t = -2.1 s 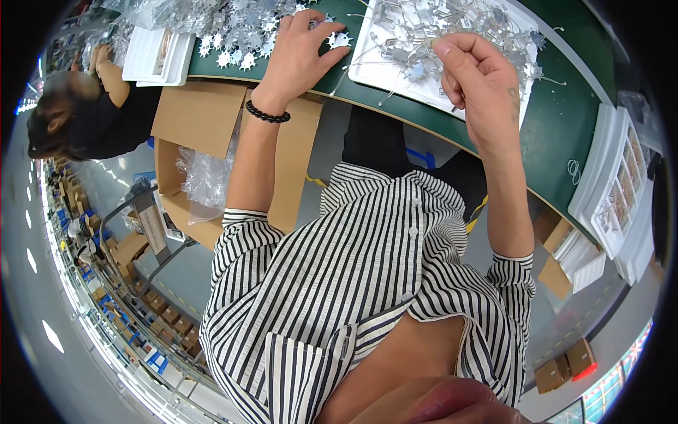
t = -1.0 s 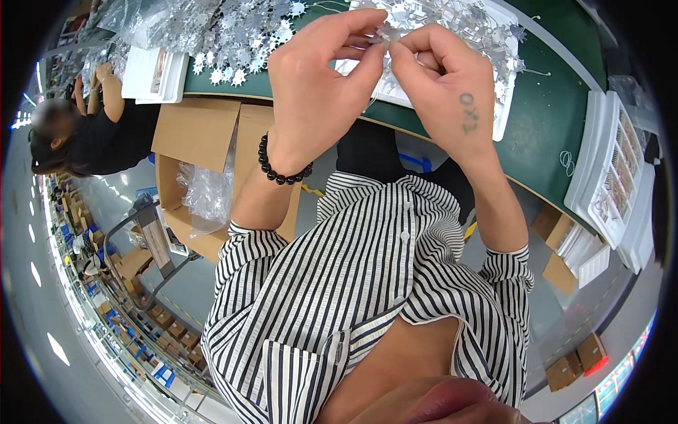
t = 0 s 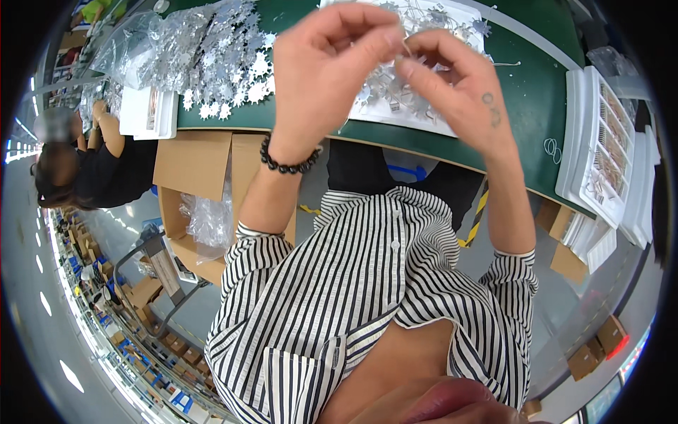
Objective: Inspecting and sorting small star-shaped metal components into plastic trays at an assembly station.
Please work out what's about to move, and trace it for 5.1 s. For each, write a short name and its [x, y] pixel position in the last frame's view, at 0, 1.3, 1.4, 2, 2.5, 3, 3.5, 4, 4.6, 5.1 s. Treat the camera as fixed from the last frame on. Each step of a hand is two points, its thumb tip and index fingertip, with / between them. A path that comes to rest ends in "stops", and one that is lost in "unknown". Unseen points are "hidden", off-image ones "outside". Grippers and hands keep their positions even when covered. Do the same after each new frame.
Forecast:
silver metal star: hidden [271, 50] [304, 49] [349, 59] [349, 72] [365, 82] [391, 65] hidden hidden hidden
thin wire with white tag: hidden [446, 83] [410, 107] [376, 96] [365, 77] [369, 77] [388, 63] hidden hidden hidden
left hand: [389, 33]/[381, 16] [284, 63]/[275, 50] [306, 63]/[295, 45] [352, 79]/[334, 50] [356, 86]/[350, 61] [352, 72]/[359, 60] [379, 49]/[376, 51] outside [292, 25]/[290, 28] [284, 33]/[285, 37]
right hand: [407, 68]/[407, 57] [451, 53]/[443, 50] [398, 68]/[392, 71] [367, 77]/[360, 87] [375, 81]/[378, 85] [376, 86]/[378, 85] [384, 84]/[387, 57] [588, 170]/[607, 154] [593, 179]/[598, 159] [605, 180]/[610, 170]

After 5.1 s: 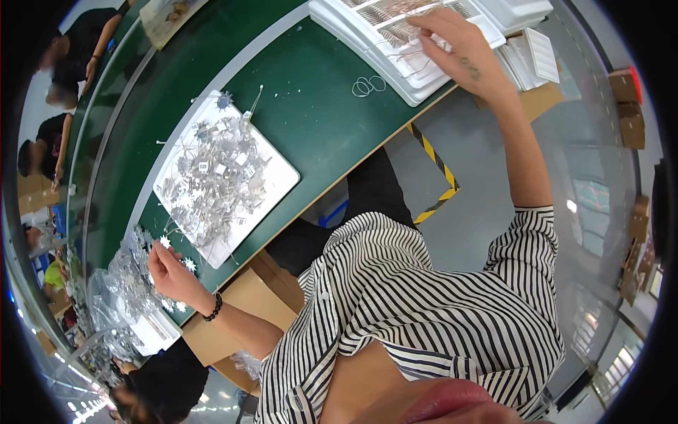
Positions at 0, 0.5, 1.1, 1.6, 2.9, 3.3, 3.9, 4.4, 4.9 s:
silver metal star: hidden hidden [167, 241] [158, 241] [183, 245] [203, 244] [192, 193] hidden hidden
thin wire with white tag: hidden hidden [259, 199] [229, 227] [203, 244] [206, 241] hidden hidden hidden
left hand: [157, 247]/[161, 244] [161, 262]/[165, 259] [165, 244]/[152, 243] [154, 242]/[151, 240] [185, 255]/[171, 245] [198, 245]/[197, 233] [185, 215]/[181, 215] [164, 224]/[150, 227] [186, 218]/[173, 214]
right hand: [421, 37]/[411, 25] outside [236, 180]/[229, 176] [210, 217]/[204, 208] [186, 240]/[182, 230] [200, 238]/[196, 231] [202, 200]/[191, 184] [189, 158]/[185, 147] [199, 156]/[198, 163]

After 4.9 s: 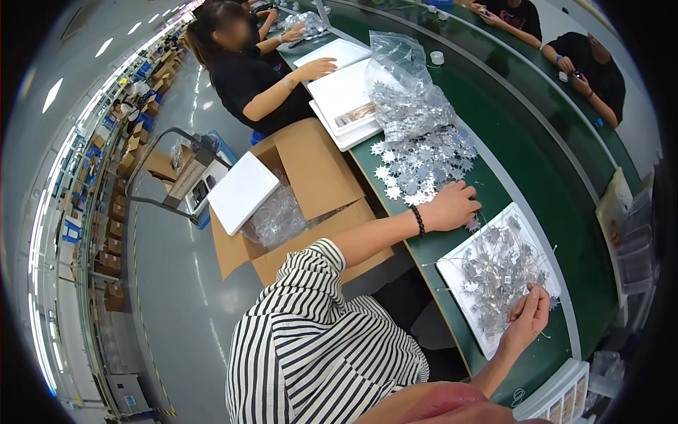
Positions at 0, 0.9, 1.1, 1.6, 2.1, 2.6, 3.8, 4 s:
white foam tray of wired stars: [498, 276] [498, 276] [498, 276] [498, 276] [498, 276] [498, 276] [557, 203] [548, 188]
silver metal star: hidden [499, 226] [506, 249] [502, 255] [499, 278] [494, 310] hidden hidden
thin wire with white tag: [527, 297] [514, 280] [515, 277] [514, 272] [505, 277] [500, 305] hidden hidden
left hand: [470, 212]/[477, 198] [489, 232]/[491, 221] [493, 255]/[496, 243] [491, 266]/[494, 249] [490, 281]/[498, 265] [495, 302]/[503, 291] [469, 225]/[479, 212] [466, 231]/[474, 219]
right hand: [538, 291]/[531, 283] [513, 287]/[514, 282] [510, 285]/[511, 283] [510, 280]/[510, 280] [501, 285]/[506, 283] [489, 315]/[502, 306] [558, 246]/[566, 248] [550, 243]/[560, 238]

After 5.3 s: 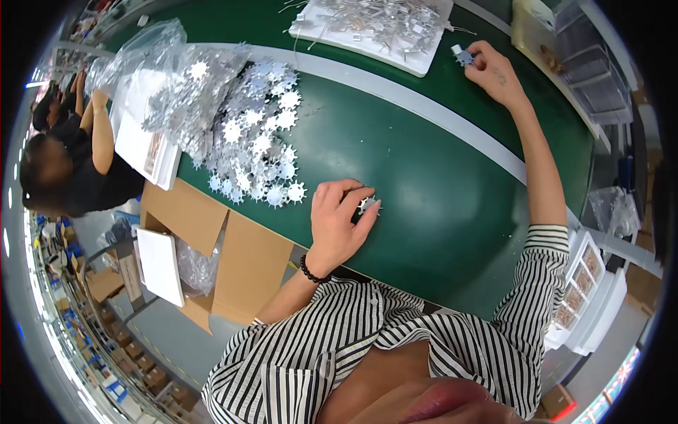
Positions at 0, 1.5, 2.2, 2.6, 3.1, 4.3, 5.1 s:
white foam tray: hidden [599, 305] [469, 204] [424, 190] [437, 190] stops
silver metal star: [369, 207] [354, 206] [291, 221] [317, 218] [470, 261] [488, 265] [473, 285]
left hand: [368, 203]/[368, 192] [362, 214]/[357, 194] [304, 223]/[297, 210] [332, 222]/[323, 205] [473, 264]/[474, 246] [480, 276]/[482, 253] [467, 294]/[465, 286]
right hand: [470, 67]/[468, 54] [596, 313]/[603, 315] [466, 309]/[471, 308] [434, 294]/[441, 289] [552, 319]/[565, 310] [492, 283]/[482, 280] [484, 289]/[473, 289]

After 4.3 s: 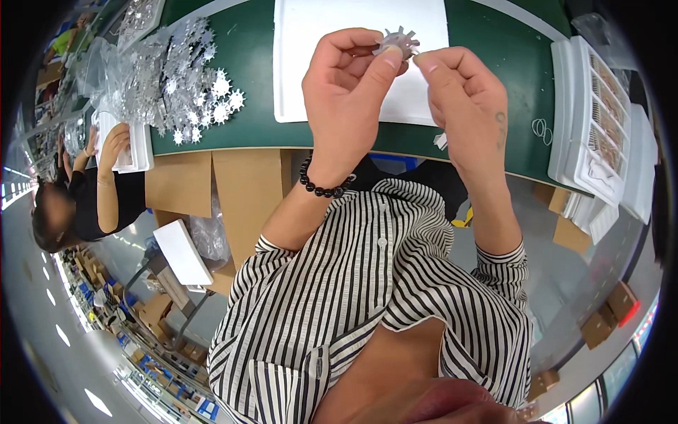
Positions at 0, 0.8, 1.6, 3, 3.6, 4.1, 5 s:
silver metal star: [397, 45] [380, 63] [374, 70] [363, 69] [363, 77] [382, 44] [377, 25]
thin wire with white tag: [429, 90] [403, 89] [395, 92] [379, 97] [372, 90] [395, 50] [358, 3]
left hand: [396, 60]/[379, 34] [384, 83]/[359, 64] [378, 88]/[361, 61] [361, 86]/[343, 67] [358, 84]/[346, 58] [373, 33]/[367, 12] [224, 86]/[217, 70]
right hand: [422, 66]/[412, 72] [402, 66]/[389, 74] [397, 69]/[381, 79] [379, 88]/[368, 92] [380, 82]/[365, 92] [398, 72]/[375, 74] [408, 21]/[400, 12]

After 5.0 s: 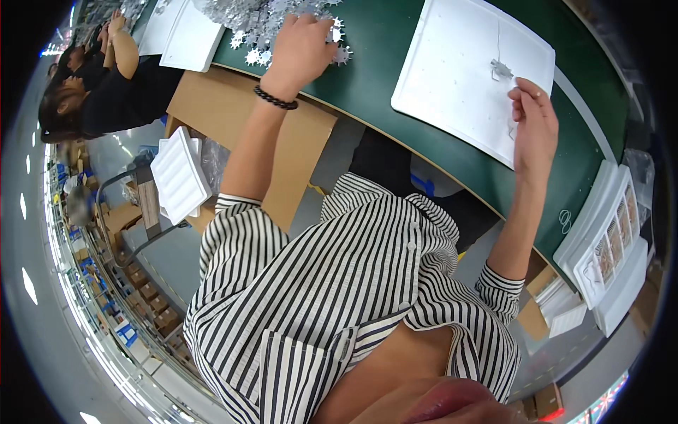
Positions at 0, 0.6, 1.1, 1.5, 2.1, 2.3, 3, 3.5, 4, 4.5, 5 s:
silver metal star: [335, 32] [369, 31] [459, 69] [464, 86] [504, 96] [504, 95] [474, 80] [474, 80] [474, 80] hidden hidden
silver metal star: hidden hidden hidden hidden hidden hidden hidden hidden [382, 19] [473, 89] [489, 96]
thin wire with white tag: [514, 114] [495, 103] [452, 80] [461, 71] [472, 62] [476, 59] [437, 64] [437, 64] [437, 64] hidden hidden
thin wire with white tag: hidden hidden hidden hidden hidden hidden hidden hidden [540, 152] [503, 109] [494, 108]
left hand: [331, 36]/[332, 18] [366, 42]/[371, 28] [445, 79]/[456, 55] [450, 96]/[472, 86] [486, 84]/[491, 77] [443, 24]/[443, 12] [436, 132]/[434, 126] [315, 21]/[305, 5] outside/[390, 8] [478, 40]/[504, 83] [489, 81]/[494, 87]
right hand: [525, 88]/[519, 76] [500, 96]/[489, 84] [457, 92]/[447, 100] [475, 102]/[470, 94] [487, 98]/[485, 69] [490, 92]/[503, 74] [589, 267]/[601, 260] [599, 245]/[603, 235] [545, 150]/[545, 137] [495, 119]/[495, 119] [489, 115]/[486, 118]

